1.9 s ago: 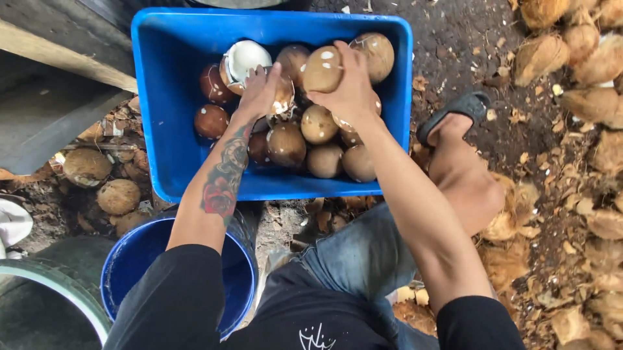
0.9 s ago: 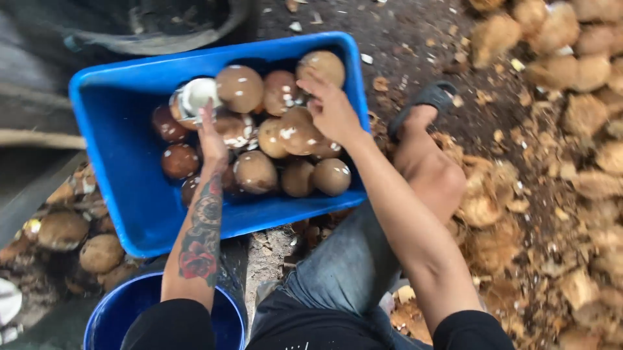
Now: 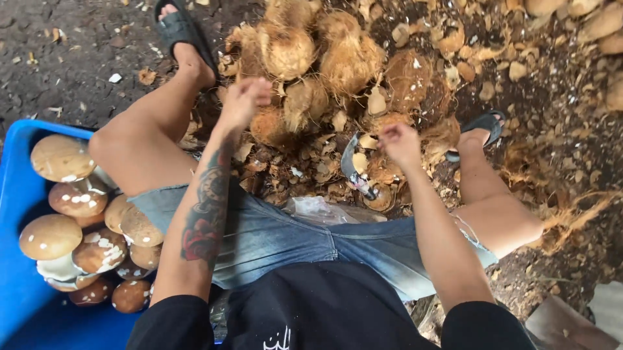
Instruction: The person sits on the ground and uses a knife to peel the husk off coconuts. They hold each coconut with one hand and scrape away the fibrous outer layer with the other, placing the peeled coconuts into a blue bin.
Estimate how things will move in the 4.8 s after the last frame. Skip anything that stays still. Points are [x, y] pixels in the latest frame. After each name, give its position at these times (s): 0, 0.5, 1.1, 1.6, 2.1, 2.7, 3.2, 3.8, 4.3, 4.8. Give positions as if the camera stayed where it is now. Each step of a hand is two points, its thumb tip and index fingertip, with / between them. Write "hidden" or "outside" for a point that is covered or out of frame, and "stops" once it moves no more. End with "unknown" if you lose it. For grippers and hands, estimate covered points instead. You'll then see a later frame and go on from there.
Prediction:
fibrous brown coconut: [306, 102] [306, 102] [297, 103] [304, 122] [315, 136] [321, 152] [327, 151] [342, 155] [345, 147] [303, 107]
bunch of husk fibres: hidden hidden hidden hidden hidden hidden hidden hidden [397, 132] [381, 169]
left hand: [263, 78]/[271, 86] [304, 140]/[282, 120] [281, 123]/[275, 123] [306, 128]/[296, 137] [298, 102]/[305, 97] [315, 165]/[316, 120] [331, 170]/[320, 123] [343, 186]/[335, 129] [341, 149]/[334, 118] [274, 99]/[291, 89]
right hand: [382, 137]/[382, 132] [355, 156]/[354, 156] [350, 147]/[348, 143] [324, 154]/[333, 121] [326, 142]/[331, 125] [345, 134]/[348, 130] [346, 133]/[356, 126] [363, 114]/[356, 123] [434, 119]/[403, 137] [395, 133]/[382, 154]

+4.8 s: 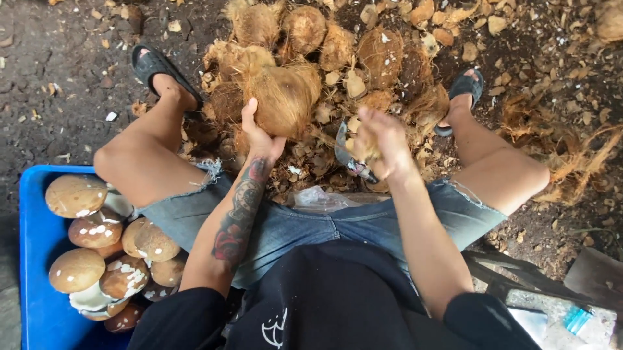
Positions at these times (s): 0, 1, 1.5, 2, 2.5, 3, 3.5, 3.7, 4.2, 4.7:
fibrous brown coconut: [281, 102] [298, 115] [306, 140] [318, 144] [311, 140] [319, 140] [324, 146] [326, 140] [302, 128] [307, 133]
bunch of husk fibres: [364, 144] [341, 130] [344, 119] [355, 111] [361, 102] [335, 113] [372, 100] [419, 101] hidden hidden
left hand: [253, 100]/[269, 88] [268, 99]/[279, 82] [300, 130]/[297, 108] [301, 128]/[309, 115] [284, 122]/[306, 111] [324, 151]/[324, 107] [331, 167]/[327, 119] [317, 145]/[317, 104] [301, 126]/[295, 94] [299, 146]/[297, 107]
right hand: [371, 106]/[362, 130] [327, 129]/[332, 121] [330, 114]/[343, 115] [340, 103]/[347, 118] [343, 92]/[348, 102] [327, 110]/[330, 105] [390, 93]/[383, 86] [428, 80]/[419, 93] [304, 109]/[317, 78] [343, 98]/[330, 110]

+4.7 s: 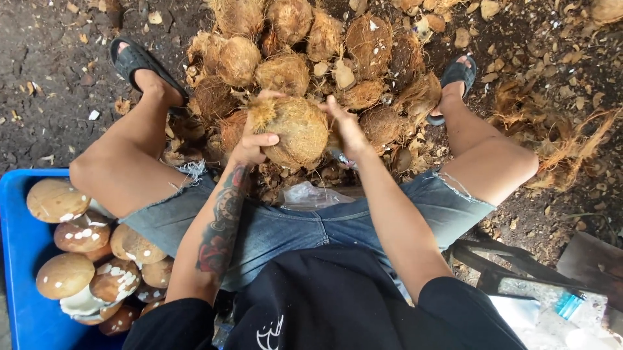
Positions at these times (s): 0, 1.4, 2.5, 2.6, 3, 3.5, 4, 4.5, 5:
fibrous brown coconut: [294, 131] [305, 145] [297, 145] [299, 137] [295, 140] [296, 140] [286, 139] [303, 137] [283, 145]
bunch of husk fibres: hidden [319, 117] [490, 30] [402, 74] [317, 120] [333, 100] [364, 109] [494, 65] [508, 97]
left hand: [285, 146]/[282, 105] [307, 162]/[305, 113] [283, 131]/[301, 117] [291, 114]/[301, 111] [288, 118]/[286, 118] [294, 125]/[290, 119] [274, 120]/[290, 115] [282, 110]/[301, 114] [268, 121]/[283, 128]
right hand: [330, 94]/[318, 107] [310, 128]/[306, 91] [482, 33]/[486, 13] [373, 86]/[375, 65] [299, 144]/[294, 143] [312, 105]/[313, 99] [362, 100]/[375, 102] [489, 70]/[520, 55] [483, 107]/[510, 98]

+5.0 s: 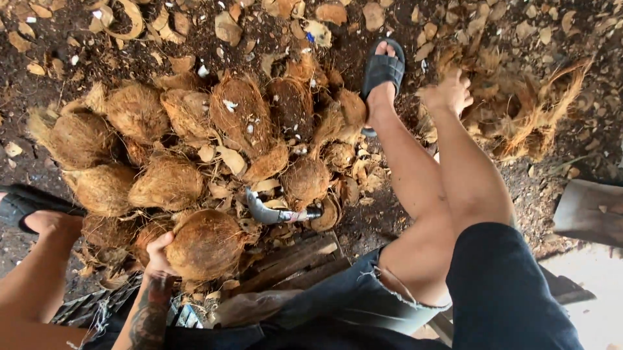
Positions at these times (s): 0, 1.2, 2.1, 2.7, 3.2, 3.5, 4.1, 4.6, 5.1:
fibrous brown coconut: [205, 244] [203, 233] [170, 244] [133, 265] [156, 250] [163, 249] [168, 251] [165, 255] [153, 258]
curved knife: [272, 215] [272, 215] [269, 207] [289, 188] [234, 230] [178, 340] [199, 331] [197, 305] [235, 271]
bunch of husk fibres: [448, 76] [459, 80] [439, 116] hidden hidden hidden hidden hidden hidden
left hand: [173, 234]/[200, 219] [200, 264]/[162, 229] [109, 262]/[155, 218] [70, 293]/[113, 240] [96, 273]/[135, 228] [107, 264]/[145, 224] [121, 262]/[155, 228] [114, 268]/[152, 230] [89, 281]/[142, 229]
right hand: [424, 93]/[453, 71] [469, 89]/[483, 82] [298, 234]/[299, 222] [308, 209]/[312, 207] [252, 260]/[254, 257] outside outside [230, 333]/[234, 342] [247, 290]/[250, 291]

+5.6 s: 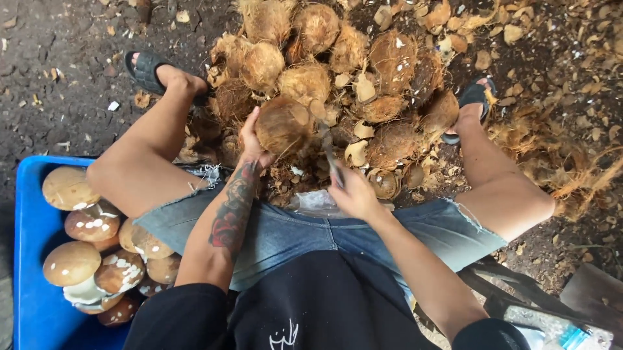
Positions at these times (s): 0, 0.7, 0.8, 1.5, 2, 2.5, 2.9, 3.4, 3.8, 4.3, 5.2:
fibrous brown coconut: [284, 126] [279, 121] [281, 122] [279, 115] [285, 129] [283, 124] [288, 126] [287, 124] [288, 128] [285, 120] [285, 126]
curved knife: [331, 158] [326, 165] [331, 167] [343, 157] [323, 156] [320, 145] [348, 124] [325, 154] [398, 182] [336, 154] [324, 152]
left hand: [259, 104]/[281, 102] [249, 104]/[274, 100] [246, 103]/[278, 99] [235, 95]/[269, 90] [263, 107]/[280, 107] [255, 106]/[276, 107] [260, 105]/[280, 107] [259, 103]/[280, 101] [260, 111]/[279, 110] [254, 102]/[276, 102] [262, 109]/[279, 107]
right hand: [328, 190]/[334, 189] [324, 188]/[324, 192] [327, 186]/[327, 189] [339, 181]/[335, 183] [327, 193]/[329, 195] [324, 183]/[329, 173] [338, 182]/[338, 183] [330, 193]/[330, 193] [337, 202]/[341, 204] [334, 208]/[335, 209] [321, 188]/[326, 171]

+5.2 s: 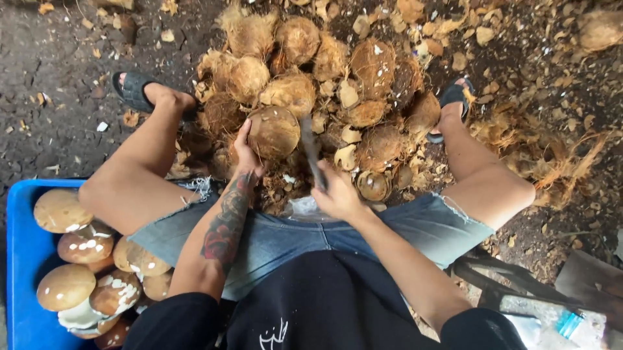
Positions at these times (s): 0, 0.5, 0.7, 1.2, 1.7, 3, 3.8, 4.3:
fibrous brown coconut: [273, 133] [268, 128] [272, 129] [273, 128] [265, 119] [269, 124] stops
curved knife: [311, 156] [395, 168] [314, 159] [379, 138] [329, 127] [312, 148] [341, 135] [302, 156]
left hand: [249, 119]/[265, 116] [241, 117]/[261, 113] [249, 107]/[262, 106] [250, 111]/[264, 112] [228, 104]/[259, 97] [241, 106]/[256, 103] [237, 113]/[258, 112] [240, 111]/[260, 108]
right hand: [311, 191]/[315, 174] [330, 193]/[334, 193] [320, 190]/[321, 191] [338, 207]/[343, 204] [331, 169]/[328, 163] [314, 197]/[314, 196] [331, 189]/[331, 191] [314, 192]/[314, 183]

